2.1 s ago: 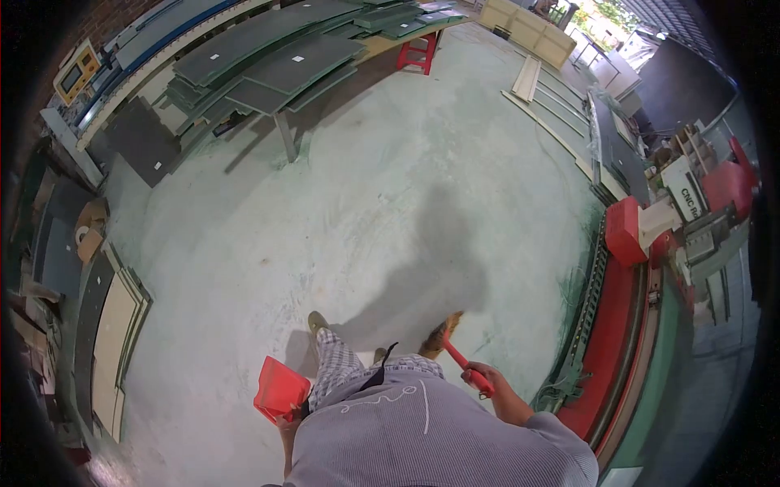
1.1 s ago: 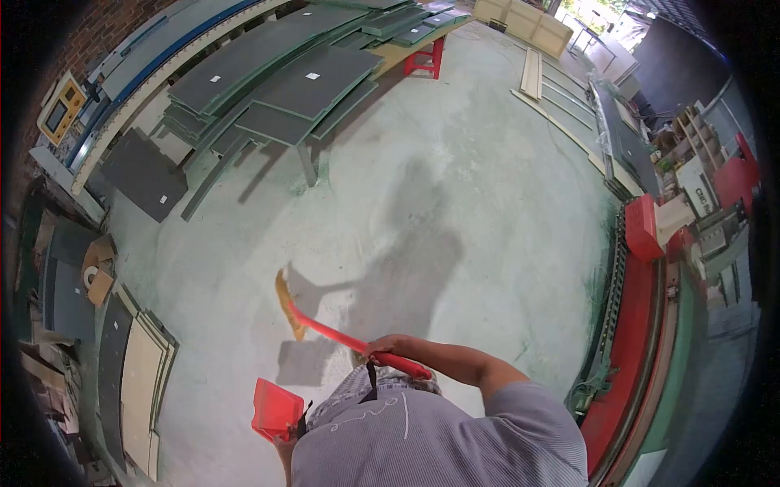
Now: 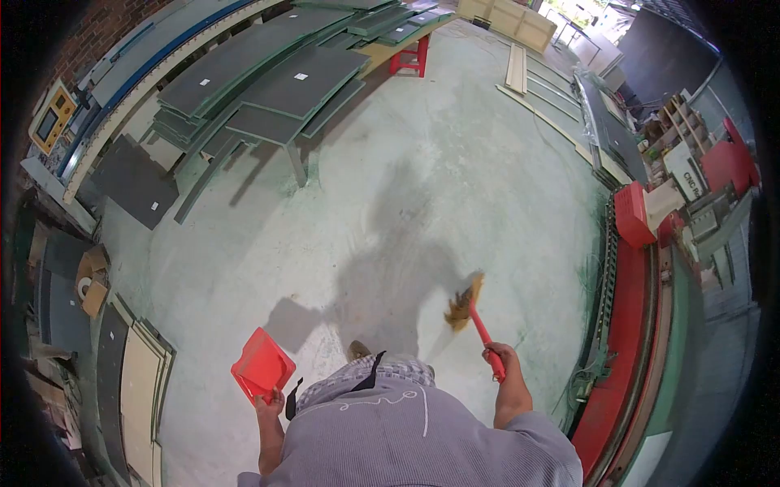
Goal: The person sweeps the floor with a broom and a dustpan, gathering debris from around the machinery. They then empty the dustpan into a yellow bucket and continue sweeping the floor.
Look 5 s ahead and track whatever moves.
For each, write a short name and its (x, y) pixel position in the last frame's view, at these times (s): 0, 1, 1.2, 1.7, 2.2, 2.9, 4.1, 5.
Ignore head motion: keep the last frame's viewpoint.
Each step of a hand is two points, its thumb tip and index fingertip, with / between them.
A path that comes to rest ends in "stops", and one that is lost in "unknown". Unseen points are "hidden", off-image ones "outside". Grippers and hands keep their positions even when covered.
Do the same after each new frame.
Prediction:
red-handled straw broom: (480, 329) (315, 248) (345, 228) (472, 204) (411, 142) (365, 110) (387, 88) (501, 132)
red plastic dustpan: (263, 366) (277, 311) (274, 282) (292, 220) (291, 212) (316, 138) (362, 114) (395, 82)
left hand: (260, 394)/(266, 391) (266, 336)/(275, 335) (265, 307)/(274, 308) (280, 242)/(287, 245) (286, 223)/(293, 226) (305, 152)/(315, 153) (346, 117)/(353, 124) (380, 83)/(383, 89)
right hand: (488, 346)/(488, 348) (344, 262)/(340, 263) (368, 245)/(365, 246) (475, 219)/(478, 223) (429, 157)/(428, 160) (383, 117)/(385, 121) (397, 96)/(395, 100) (500, 134)/(499, 137)

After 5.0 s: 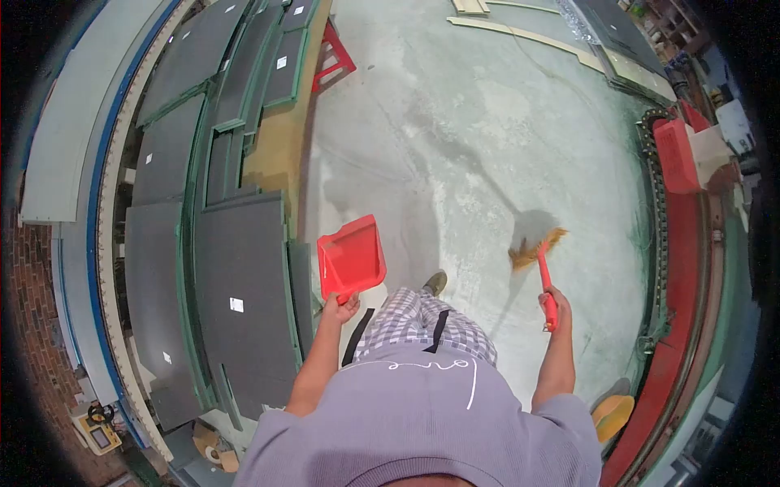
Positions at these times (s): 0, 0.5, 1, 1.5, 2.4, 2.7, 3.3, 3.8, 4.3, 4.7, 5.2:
red-handled straw broom: (545, 274) (435, 183) (405, 129) (527, 142) (489, 42) (560, 88) (571, 63) outside (570, 11) (608, 38) (602, 9)
red plastic dustpan: (351, 258) (341, 249) (340, 170) (359, 104) (486, 0) (496, 10) outside outside outside outside outside
left hand: (338, 293)/(348, 293) (329, 271)/(337, 271) (328, 190)/(334, 193) (346, 118)/(355, 125) (464, 1)/(472, 9) (478, 7)/(485, 15) outside outside outside outside outside
right hand: (546, 286)/(545, 291) (454, 225)/(451, 222) (428, 149)/(429, 155) (527, 156)/(528, 160) (493, 49)/(491, 53) (562, 101)/(558, 105) (563, 63)/(562, 70) outside (573, 18)/(570, 19) (604, 37)/(602, 41) (605, 16)/(601, 18)

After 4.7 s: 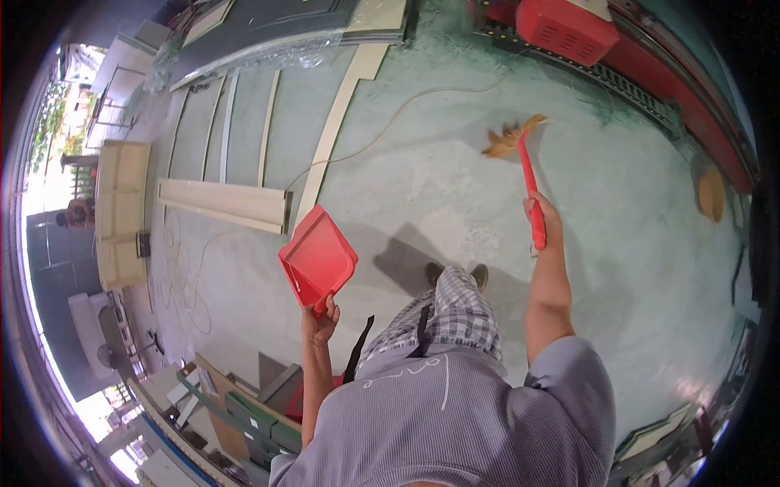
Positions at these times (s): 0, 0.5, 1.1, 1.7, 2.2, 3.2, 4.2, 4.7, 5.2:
red-handled straw broom: (529, 174) (483, 143) (540, 54) (638, 89) (587, 100) (635, 95) (690, 126) (670, 118) (697, 150)
red plastic dustpan: (317, 257) (389, 144) (431, 56) (463, 32) (493, 34) (522, 44) (590, 21) (594, 38) (592, 29)
left hand: (313, 301)/(325, 294) (370, 183)/(382, 178) (412, 72)/(420, 77) (443, 41)/(450, 47) (468, 37)/(477, 45) (499, 38)/(504, 46) (575, 12)/(577, 21) (580, 26)/(580, 34) (579, 20)/(581, 27)
right hand: (533, 193)/(532, 193) (532, 191)/(522, 190) (555, 72)/(552, 76) (636, 107)/(634, 109) (614, 137)/(606, 137) (646, 130)/(639, 128) (686, 134)/(685, 137) (686, 145)/(678, 149) (698, 165)/(696, 169)

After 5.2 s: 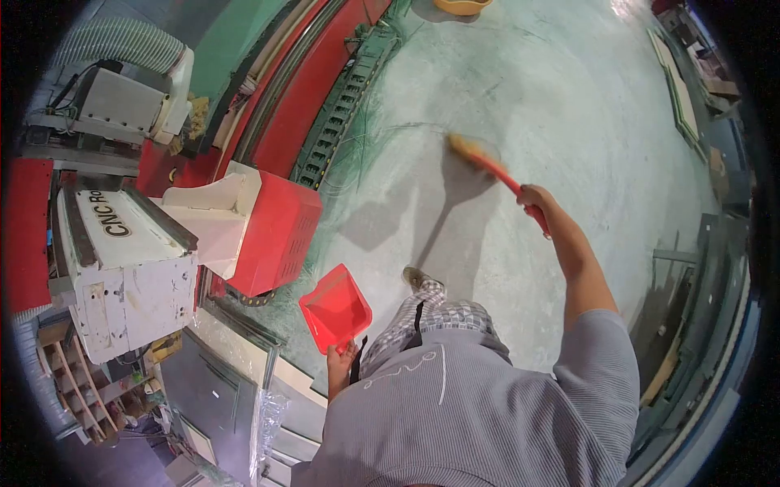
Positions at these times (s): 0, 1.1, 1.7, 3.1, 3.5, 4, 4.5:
red-handled straw broom: (497, 173) (475, 145) (557, 260) (530, 219) (542, 295) (533, 344) (508, 207)
red plastic dustpan: (335, 309) (357, 243) (410, 185) (430, 167) (446, 179) (458, 169) (422, 181)
left hand: (336, 344)/(343, 340) (352, 276)/(362, 277) (389, 202)/(388, 203) (408, 180)/(412, 171) (426, 180)/(425, 177) (425, 171)/(429, 175) (398, 180)/(401, 184)
right hand: (521, 204)/(522, 203) (495, 168)/(494, 170) (532, 335)/(534, 332) (516, 244)/(514, 248) (507, 323)/(509, 321) (519, 337)/(518, 340) (496, 237)/(495, 236)

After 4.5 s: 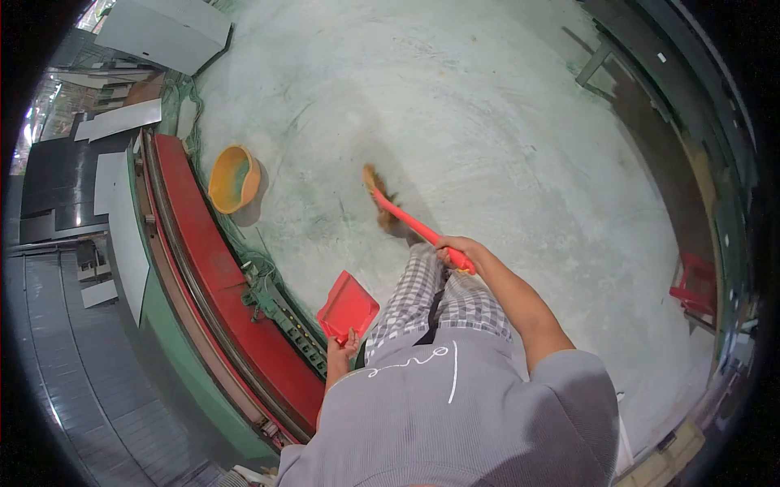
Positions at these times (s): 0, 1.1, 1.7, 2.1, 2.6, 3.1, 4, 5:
red-handled straw broom: (406, 219) (512, 221) (388, 219) (502, 166) (443, 127) (278, 174) (391, 80) (246, 192)
red plastic dustpan: (347, 308) (328, 286) (337, 319) (318, 340) (341, 344) (344, 327) (290, 306) (357, 309)
left hand: (334, 336)/(342, 332) (324, 314)/(331, 311) (334, 340)/(340, 335) (329, 366)/(334, 356) (357, 368)/(360, 357) (354, 333)/(352, 328) (304, 322)/(309, 314) (383, 316)/(378, 306)
right hand: (439, 248)/(439, 249) (499, 242)/(500, 245) (447, 253)/(440, 241) (519, 185)/(524, 189) (429, 128)/(434, 128) (300, 166)/(307, 166) (380, 77)/(381, 79) (261, 198)/(264, 191)

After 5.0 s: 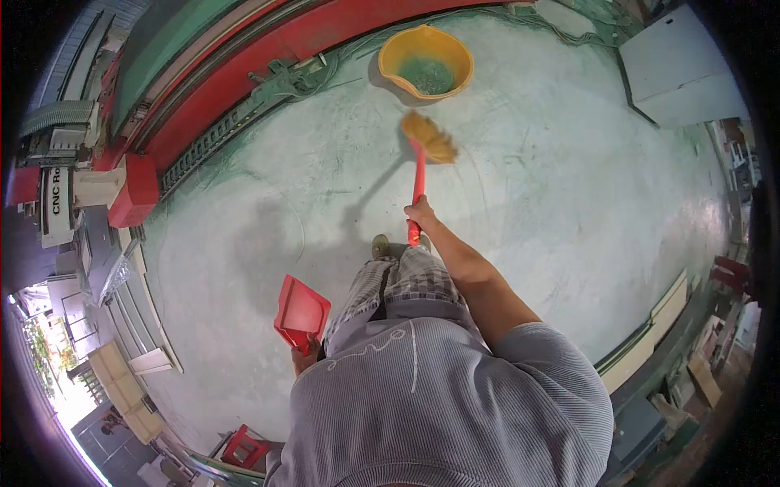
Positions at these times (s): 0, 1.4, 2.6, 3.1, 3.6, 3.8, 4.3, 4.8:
red-handled straw broom: (420, 178) (511, 250) (331, 307) (379, 246) (392, 214) (397, 248) (421, 212) (400, 205)
red plastic dustpan: (301, 313) (332, 347) (356, 363) (352, 357) (334, 336) (332, 333) (337, 343) (344, 346)
left hand: (299, 343)/(307, 335) (339, 367)/(344, 357) (367, 381)/(368, 371) (364, 376)/(365, 367) (348, 361)/(350, 351) (345, 358)/(347, 347) (347, 366)/(350, 356) (351, 371)/(353, 361)
right hand: (409, 209)/(419, 203) (511, 235)/(516, 238) (368, 296)/(370, 296) (420, 239)/(418, 236) (444, 228)/(435, 214) (459, 253)/(449, 240) (474, 213)/(463, 204) (462, 218)/(451, 204)

